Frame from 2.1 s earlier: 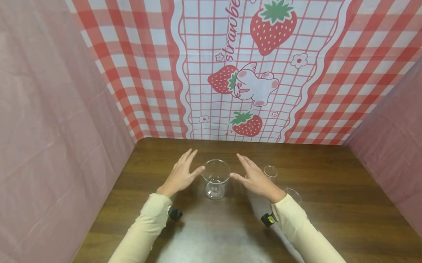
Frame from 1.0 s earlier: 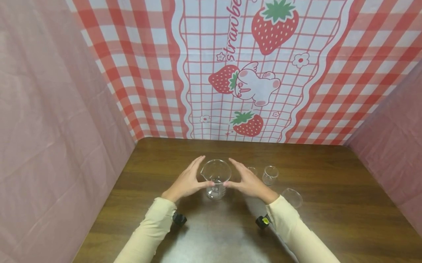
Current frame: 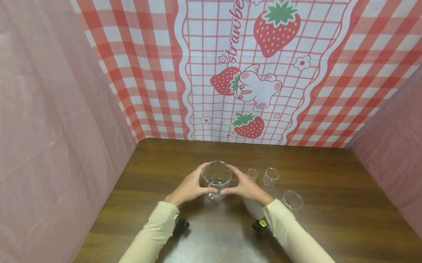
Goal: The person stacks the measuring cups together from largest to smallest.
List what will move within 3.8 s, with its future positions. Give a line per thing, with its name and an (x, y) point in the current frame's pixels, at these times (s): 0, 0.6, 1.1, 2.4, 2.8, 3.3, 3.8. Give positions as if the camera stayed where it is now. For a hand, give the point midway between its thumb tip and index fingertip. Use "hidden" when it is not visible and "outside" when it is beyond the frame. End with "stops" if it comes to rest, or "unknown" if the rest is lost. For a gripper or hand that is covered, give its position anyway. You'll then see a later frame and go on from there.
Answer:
large clear glass beaker: (216, 180) (217, 180) (216, 181) (222, 184) (226, 188) (230, 192) (235, 198)
left hand: (217, 176) (218, 176) (218, 176) (223, 179) (227, 181) (231, 186) (236, 192)
right hand: (227, 177) (226, 177) (225, 177) (231, 182) (235, 183) (239, 188) (243, 194)

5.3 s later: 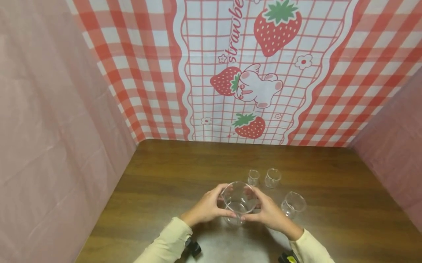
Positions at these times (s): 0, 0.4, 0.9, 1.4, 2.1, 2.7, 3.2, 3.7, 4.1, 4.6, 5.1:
right hand: (246, 201) (245, 201) (245, 201) (252, 196) (263, 184) (273, 180) (278, 182) (284, 186) (288, 192) (291, 197) (292, 199)

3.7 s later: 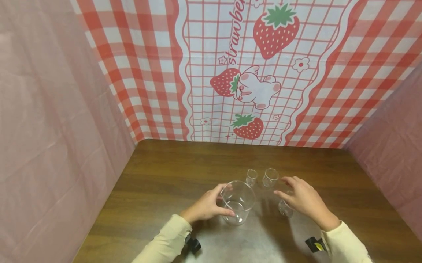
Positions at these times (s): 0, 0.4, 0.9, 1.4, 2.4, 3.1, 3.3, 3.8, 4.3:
medium clear glass beaker: (288, 204) (288, 204) (288, 204) (289, 203) (289, 202) (289, 199) (287, 196) (284, 190) (286, 183)
right hand: (281, 185) (285, 191) (288, 196) (289, 198) (290, 196) (290, 193) (288, 191) (287, 185) (287, 177)

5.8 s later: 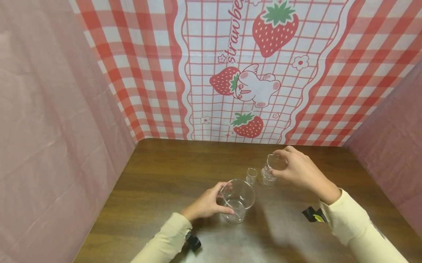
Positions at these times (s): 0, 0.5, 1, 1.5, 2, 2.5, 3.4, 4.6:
medium clear glass beaker: (274, 167) (268, 166) (263, 168) (257, 170) (252, 174) (247, 179) (241, 188) (236, 195)
right hand: (274, 163) (269, 162) (263, 164) (258, 167) (253, 170) (248, 175) (244, 185) (239, 192)

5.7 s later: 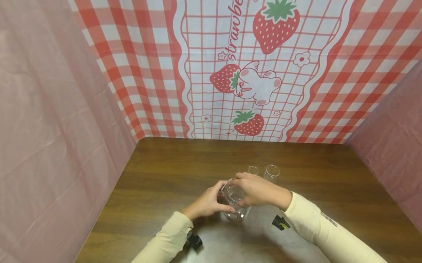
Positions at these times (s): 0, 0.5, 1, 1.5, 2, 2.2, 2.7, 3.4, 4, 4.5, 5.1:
right hand: (237, 194) (238, 195) (237, 195) (237, 198) (238, 200) (237, 201) (237, 200) (232, 190) (233, 185) (235, 182) (237, 180)

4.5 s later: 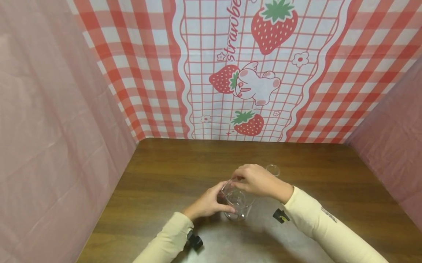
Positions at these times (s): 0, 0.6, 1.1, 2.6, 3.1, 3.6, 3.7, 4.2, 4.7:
right hand: (235, 182) (236, 180) (239, 177) (257, 164) (265, 163) (270, 165) (271, 164) (273, 164) (273, 167)

